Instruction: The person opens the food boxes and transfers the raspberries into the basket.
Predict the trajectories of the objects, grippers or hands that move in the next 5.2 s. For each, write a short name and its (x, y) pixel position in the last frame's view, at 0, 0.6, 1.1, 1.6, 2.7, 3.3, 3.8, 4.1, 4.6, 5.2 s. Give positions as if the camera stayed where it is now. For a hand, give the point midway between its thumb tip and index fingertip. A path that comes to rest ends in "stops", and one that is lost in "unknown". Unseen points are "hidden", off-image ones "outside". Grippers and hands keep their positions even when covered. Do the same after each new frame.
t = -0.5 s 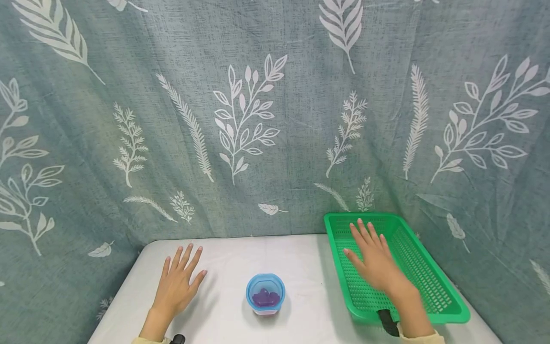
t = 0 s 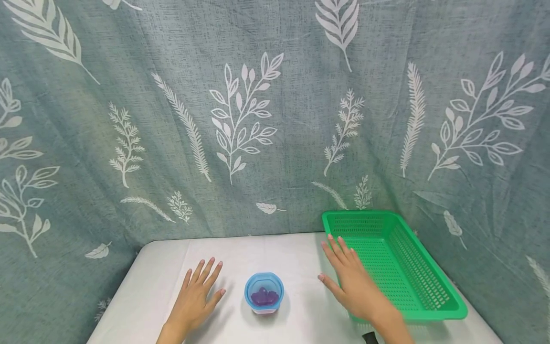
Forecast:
blue plastic lid: (264, 290) (264, 290) (264, 290) (264, 291) (263, 289) (261, 289) (259, 285) (261, 284) (261, 278) (267, 264)
left hand: (232, 273) (253, 292) (263, 291) stops
right hand: (324, 255) (292, 290) (283, 295) (278, 295) (277, 292) (278, 292) (278, 287) (279, 284) (278, 276) (281, 262)

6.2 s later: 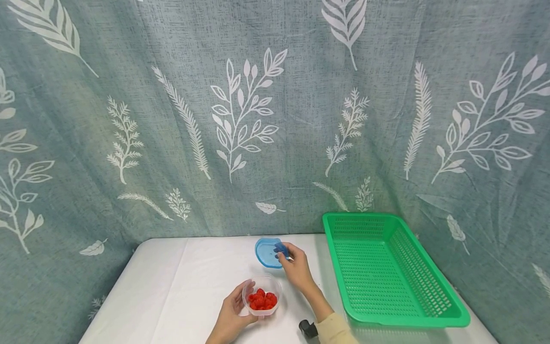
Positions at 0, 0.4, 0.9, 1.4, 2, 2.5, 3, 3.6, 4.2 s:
right hand: (284, 246) (285, 243) (287, 244) (289, 247) (288, 250) (288, 248) (292, 249) (278, 248) (272, 262)

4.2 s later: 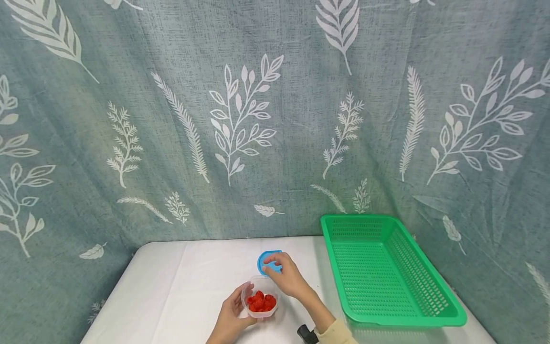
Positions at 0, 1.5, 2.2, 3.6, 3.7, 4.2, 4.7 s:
red raspberry: hidden hidden hidden (266, 282) (267, 282) (275, 283) (298, 268)
right hand: (270, 263) (265, 298) (266, 295) (272, 278) (273, 278) (280, 279) (302, 264)

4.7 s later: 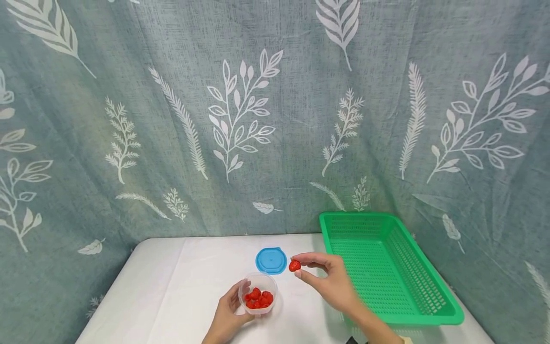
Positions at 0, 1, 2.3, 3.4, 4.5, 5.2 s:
red raspberry: (295, 266) (343, 219) (344, 230) (352, 263) stops
right hand: (299, 262) (346, 218) (347, 228) (349, 205) (279, 257) (261, 286)

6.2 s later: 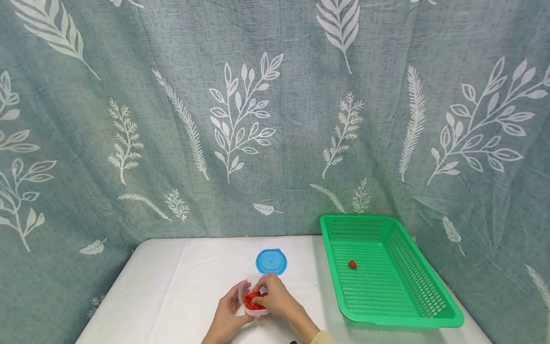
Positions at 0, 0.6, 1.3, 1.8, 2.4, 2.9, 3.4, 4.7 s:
red raspberry: hidden hidden (261, 282) (267, 281) (276, 274) (311, 246) (333, 232) (347, 241)
right hand: (262, 293) (260, 290) (266, 280) (271, 276) (281, 270) (315, 245) (336, 231) (353, 240)

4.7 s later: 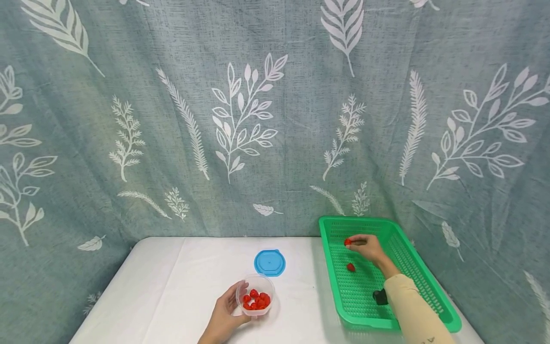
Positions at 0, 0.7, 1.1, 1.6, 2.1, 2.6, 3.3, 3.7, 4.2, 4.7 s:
red raspberry: (347, 243) (337, 268) stops
right hand: (352, 242) (353, 239) (345, 223) (310, 237) (282, 267) (264, 285) (263, 294) stops

